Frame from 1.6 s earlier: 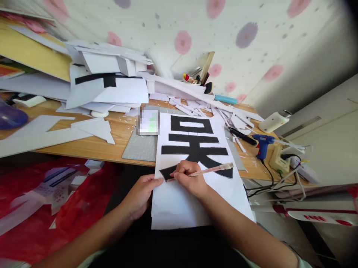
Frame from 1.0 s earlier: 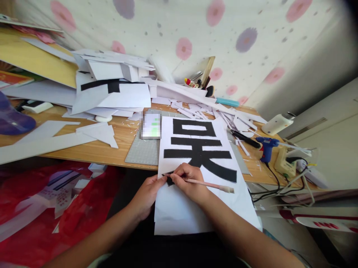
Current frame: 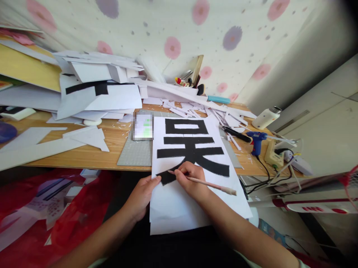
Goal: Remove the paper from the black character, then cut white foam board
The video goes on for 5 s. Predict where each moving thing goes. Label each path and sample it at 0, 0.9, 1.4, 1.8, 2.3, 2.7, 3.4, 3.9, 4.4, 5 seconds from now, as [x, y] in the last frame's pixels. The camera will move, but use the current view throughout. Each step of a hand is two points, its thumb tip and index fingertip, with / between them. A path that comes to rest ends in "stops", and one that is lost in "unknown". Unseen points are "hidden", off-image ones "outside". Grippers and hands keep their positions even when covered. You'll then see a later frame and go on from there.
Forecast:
pink pencil-like tool: [202, 182] [200, 186] [210, 179] [214, 173] [212, 169] [213, 169] [183, 145] [184, 146] [197, 146] [209, 146]
left hand: [165, 177]/[167, 179] [165, 177]/[168, 178] [165, 177]/[167, 179] [166, 177]/[167, 180] [165, 178]/[166, 182] [154, 171]/[162, 161] [156, 190]/[166, 168] [155, 193]/[166, 167] [153, 193]/[165, 166] [152, 193]/[164, 165]
right hand: [176, 171]/[181, 180] [175, 173]/[179, 182] [187, 165]/[192, 175] [192, 161]/[197, 168] [193, 156]/[199, 163] [192, 157]/[199, 163] [166, 150]/[171, 153] [169, 151]/[173, 153] [183, 150]/[187, 152] [194, 150]/[199, 152]

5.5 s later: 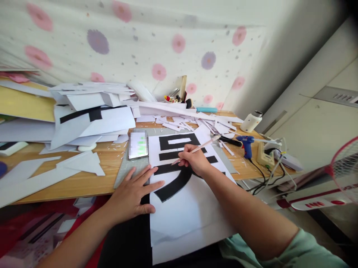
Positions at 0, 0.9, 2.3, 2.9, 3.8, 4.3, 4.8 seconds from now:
pink pencil-like tool: [192, 152] [175, 155] [190, 152] [203, 150] [200, 151] [181, 148] [184, 147]
left hand: [154, 212]/[163, 182] [154, 214]/[163, 183] [151, 213]/[161, 182] [150, 211]/[160, 181] [158, 171]/[158, 162] stops
right hand: [178, 154]/[185, 156] [159, 160]/[166, 162] [177, 157]/[181, 157] [189, 153]/[195, 155] [189, 153]/[194, 155] [166, 152]/[171, 153] [172, 153]/[176, 153]

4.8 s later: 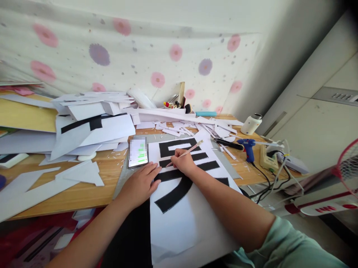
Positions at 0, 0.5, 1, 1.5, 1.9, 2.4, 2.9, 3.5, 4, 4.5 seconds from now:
pink pencil-like tool: [185, 153] [199, 152] [181, 148] [177, 150] [178, 150] [178, 150] [177, 149] [182, 149] [193, 146] [196, 144]
right hand: [173, 160]/[177, 160] [188, 157]/[191, 157] [169, 154]/[174, 154] [166, 158]/[171, 157] [166, 156]/[170, 156] [165, 154]/[170, 155] [165, 154]/[170, 155] [172, 154]/[175, 153] [183, 152]/[187, 152] [186, 150]/[189, 150]

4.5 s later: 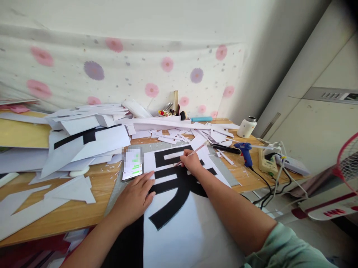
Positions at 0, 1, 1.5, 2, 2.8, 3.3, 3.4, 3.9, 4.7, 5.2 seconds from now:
pink pencil-like tool: [191, 153] [192, 156] [182, 152] [173, 157] [178, 155] [188, 152] [188, 151] [170, 151] [169, 152] [168, 149]
left hand: [152, 193]/[154, 185] [152, 193]/[155, 181] [161, 188]/[162, 180] [160, 188]/[160, 178] [161, 188]/[160, 182] stops
right hand: [182, 160]/[185, 160] [181, 159]/[186, 160] [172, 157]/[176, 158] [164, 161]/[168, 162] [170, 159]/[174, 161] [180, 157]/[183, 157] [180, 157]/[184, 157] [162, 156]/[167, 155] [162, 159]/[165, 158] [160, 156]/[163, 154]

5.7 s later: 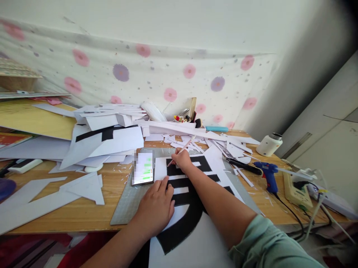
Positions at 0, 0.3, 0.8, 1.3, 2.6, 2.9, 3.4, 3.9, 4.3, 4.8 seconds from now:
pink pencil-like tool: [181, 150] [181, 149] [181, 149] [190, 150] [182, 148] [184, 150] [190, 149] [198, 148] [210, 146] [217, 146]
left hand: [171, 200]/[172, 190] [173, 200]/[172, 189] [172, 201]/[172, 189] [171, 199]/[172, 189] [168, 171]/[166, 165] stops
right hand: [173, 157]/[175, 156] [173, 155]/[175, 155] [173, 152]/[175, 154] [180, 146]/[184, 149] [173, 152]/[176, 155] [174, 153]/[176, 154] [181, 152]/[182, 153] [188, 148]/[189, 149] [197, 148]/[198, 148] [205, 147]/[207, 148]

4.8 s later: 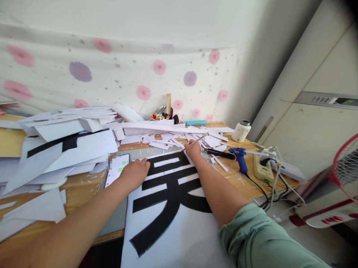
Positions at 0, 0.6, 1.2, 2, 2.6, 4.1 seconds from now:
pink pencil-like tool: [195, 141] [172, 148] [168, 155] [170, 156] [179, 154] [231, 193]
left hand: [146, 176]/[146, 169] [148, 177]/[149, 169] [149, 177]/[149, 168] [148, 177]/[151, 166] stops
right hand: [184, 144]/[186, 145] [166, 152]/[167, 153] [160, 157]/[163, 160] [162, 161]/[164, 162] [172, 158]/[174, 159] [201, 182]/[197, 180]

